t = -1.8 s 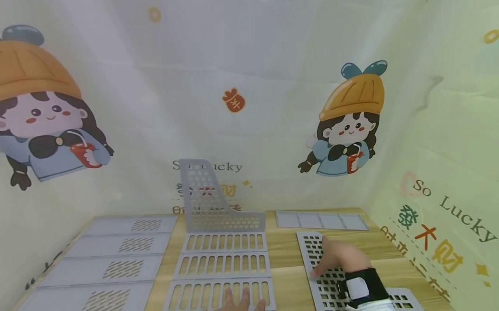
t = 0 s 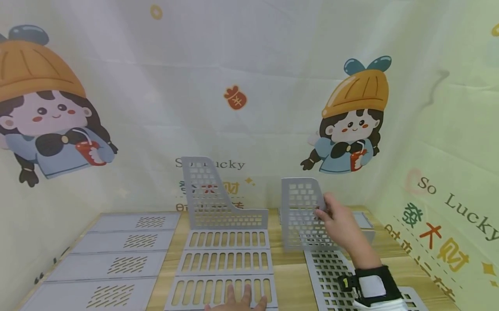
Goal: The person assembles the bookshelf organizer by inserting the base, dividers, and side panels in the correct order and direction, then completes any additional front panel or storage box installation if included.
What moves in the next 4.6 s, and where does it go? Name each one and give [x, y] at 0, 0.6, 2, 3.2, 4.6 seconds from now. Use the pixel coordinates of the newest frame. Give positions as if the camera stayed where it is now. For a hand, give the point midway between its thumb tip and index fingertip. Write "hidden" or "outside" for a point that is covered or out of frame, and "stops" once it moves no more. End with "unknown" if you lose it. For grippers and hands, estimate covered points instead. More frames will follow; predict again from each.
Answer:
gray lattice divider panel: [311, 225] [298, 223] [289, 220] [221, 217] [210, 212]
right hand: [306, 203] [294, 204] [314, 224] [275, 223] [278, 217]

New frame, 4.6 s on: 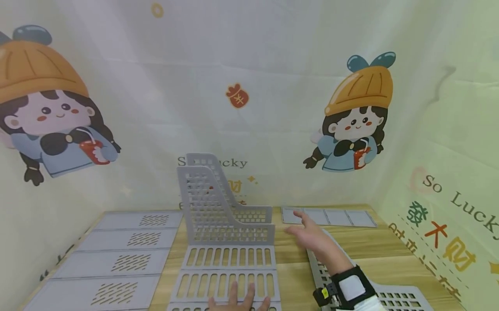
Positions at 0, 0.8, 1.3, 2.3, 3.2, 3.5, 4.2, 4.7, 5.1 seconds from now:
gray lattice divider panel: [323, 275] [329, 278] [329, 278] [322, 255] [294, 224] [291, 221] [294, 227] [295, 231] [277, 232]
left hand: [263, 306] [249, 295] stops
right hand: [281, 215] [308, 241] [309, 242] [306, 199] [285, 200] [286, 198] unknown

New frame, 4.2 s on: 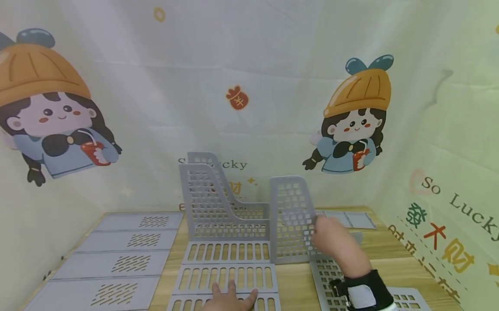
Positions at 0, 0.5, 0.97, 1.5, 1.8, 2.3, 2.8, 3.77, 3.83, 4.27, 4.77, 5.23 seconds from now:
gray lattice divider panel: [292, 228] [293, 232] [276, 233] [260, 232] [251, 232] [235, 232] [220, 234] [208, 235] [207, 234] [203, 235] [210, 230] [210, 230]
left hand: [250, 299] [250, 298] [251, 297] [250, 297] [250, 298] [249, 298] [249, 298] [252, 301] [252, 301] [255, 305] [252, 296] [219, 290]

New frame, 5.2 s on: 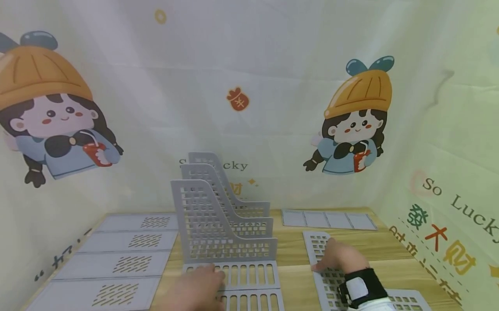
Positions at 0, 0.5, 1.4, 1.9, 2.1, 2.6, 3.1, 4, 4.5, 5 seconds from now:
gray lattice divider panel: [332, 281] [331, 275] [314, 254] [313, 255] [312, 254] [263, 258] [239, 258] [208, 258] stops
left hand: [220, 290] [188, 280] [178, 280] [177, 281] [178, 282] [178, 281] [176, 278] [185, 266] [181, 271] [185, 277]
right hand: [312, 249] [318, 236] [301, 220] [299, 227] [303, 241] [263, 249] unknown

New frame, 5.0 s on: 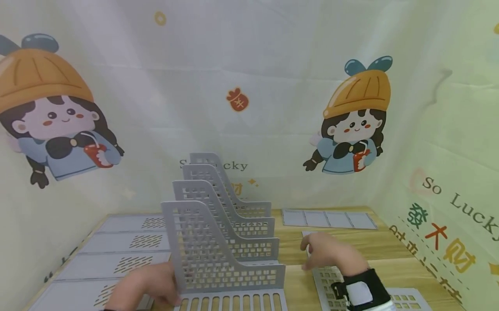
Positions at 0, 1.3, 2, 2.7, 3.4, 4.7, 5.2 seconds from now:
gray lattice divider panel: [330, 280] [335, 264] [346, 281] [336, 293] [325, 289] [258, 292] [254, 290]
left hand: [186, 277] [186, 277] [186, 276] [184, 279] [185, 279] [179, 290] [177, 294]
right hand: [292, 252] [320, 228] [322, 248] [314, 254] [312, 254] [276, 281] [278, 282]

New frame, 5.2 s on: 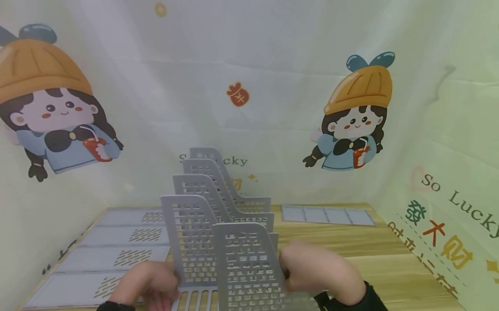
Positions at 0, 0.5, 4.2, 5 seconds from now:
gray slotted base panel: [199, 300] hidden [279, 292] [276, 267]
gray lattice divider panel: [206, 153] [206, 153] [227, 156] [225, 175]
gray lattice divider panel: [203, 167] [203, 167] [224, 170] [219, 191]
gray lattice divider panel: [196, 185] [196, 185] [219, 188] [214, 212]
gray lattice divider panel: [196, 242] [196, 242] [222, 218] [205, 241]
gray lattice divider panel: [254, 280] [197, 285] [221, 280] [191, 280]
left hand: [177, 288] [176, 292] [204, 223] [160, 223]
right hand: [276, 277] [227, 291] [296, 257] [283, 230]

